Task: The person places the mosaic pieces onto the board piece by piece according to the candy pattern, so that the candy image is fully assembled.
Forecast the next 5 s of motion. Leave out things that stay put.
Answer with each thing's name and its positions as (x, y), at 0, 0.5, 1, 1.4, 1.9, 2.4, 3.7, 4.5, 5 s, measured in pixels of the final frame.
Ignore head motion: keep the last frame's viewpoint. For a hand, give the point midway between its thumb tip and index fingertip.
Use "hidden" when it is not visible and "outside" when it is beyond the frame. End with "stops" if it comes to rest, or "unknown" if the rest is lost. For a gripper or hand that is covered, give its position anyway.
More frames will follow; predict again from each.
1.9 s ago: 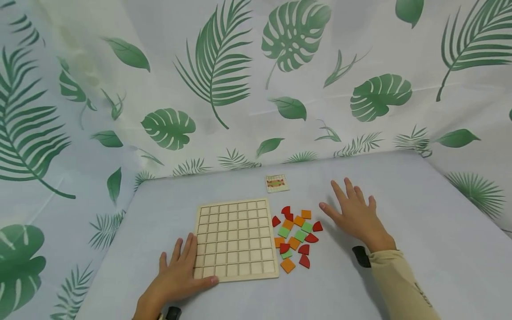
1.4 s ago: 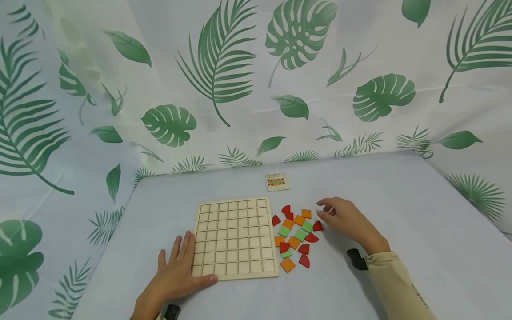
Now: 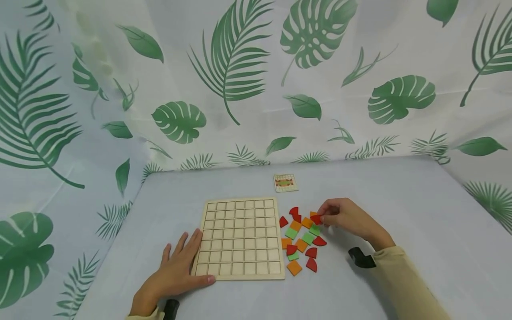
red quarter-circle tile: (316, 219) (283, 208) (252, 205) (228, 209) (210, 216) (208, 224) stops
right hand: (326, 219) (295, 209) (264, 206) (239, 207) (222, 214) (222, 221) (240, 206) (291, 193) (312, 198)

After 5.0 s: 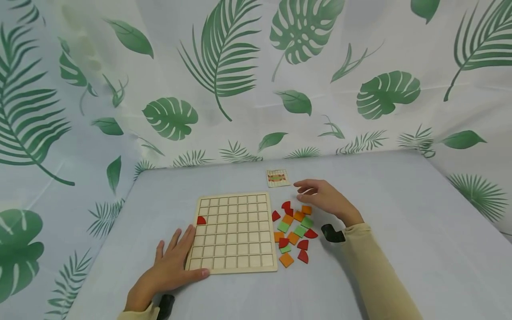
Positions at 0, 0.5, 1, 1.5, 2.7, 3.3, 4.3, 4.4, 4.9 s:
orange square tile: (306, 210) (306, 210) (306, 209) (310, 209) (282, 201) (252, 202) (202, 222) (200, 225) (200, 228)
right hand: (304, 192) (313, 205) (313, 209) (317, 206) (292, 198) (262, 200) (213, 219) (212, 221) (213, 224)

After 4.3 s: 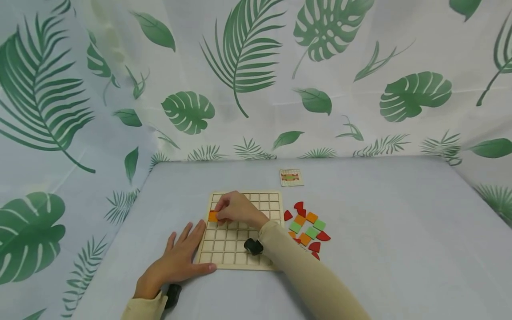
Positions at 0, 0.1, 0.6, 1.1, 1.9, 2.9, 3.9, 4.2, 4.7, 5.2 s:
right hand: (225, 215) (224, 217) (225, 220) (224, 221) (228, 213) (290, 187) (304, 206) (303, 205) (296, 213) (297, 215)

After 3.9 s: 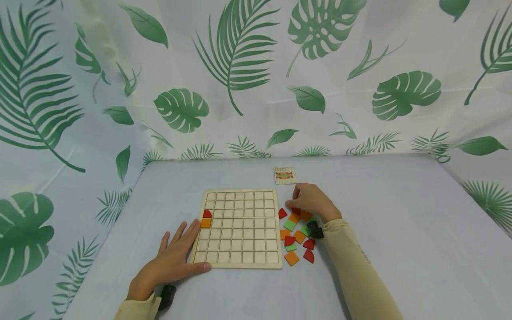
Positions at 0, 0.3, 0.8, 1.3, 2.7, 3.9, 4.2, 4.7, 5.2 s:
red quarter-circle tile: (282, 213) (282, 213) (282, 213) (282, 214) (247, 208) (210, 217) (208, 217) (206, 222) (203, 233)
right hand: (299, 203) (298, 203) (290, 210) (292, 212) (254, 205) (220, 216) (217, 216) (216, 221) (214, 229)

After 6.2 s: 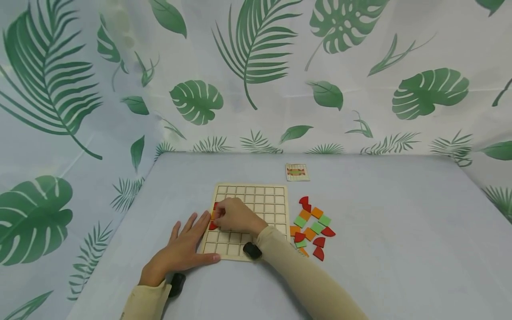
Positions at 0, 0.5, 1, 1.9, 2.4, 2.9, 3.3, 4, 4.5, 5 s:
red quarter-circle tile: (304, 200) (304, 200) (304, 200) (304, 200) (304, 200) (305, 201) (307, 199) (281, 197) (245, 201) (229, 202)
right hand: (225, 222) (227, 223) (239, 214) (308, 189) (313, 200) (314, 201) (316, 197) (291, 194) (255, 198) (239, 199)

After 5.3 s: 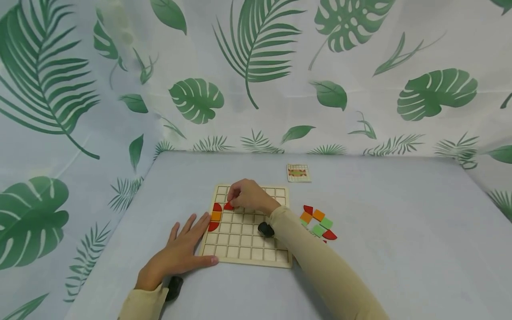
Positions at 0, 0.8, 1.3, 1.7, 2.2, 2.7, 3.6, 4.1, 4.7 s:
light green square tile: (326, 223) (326, 223) (326, 223) (326, 223) (326, 223) (326, 224) (326, 223) (319, 217) (286, 208)
right hand: (239, 203) (239, 205) (266, 194) (291, 194) (321, 204) (333, 221) (336, 224) (329, 217) (298, 209)

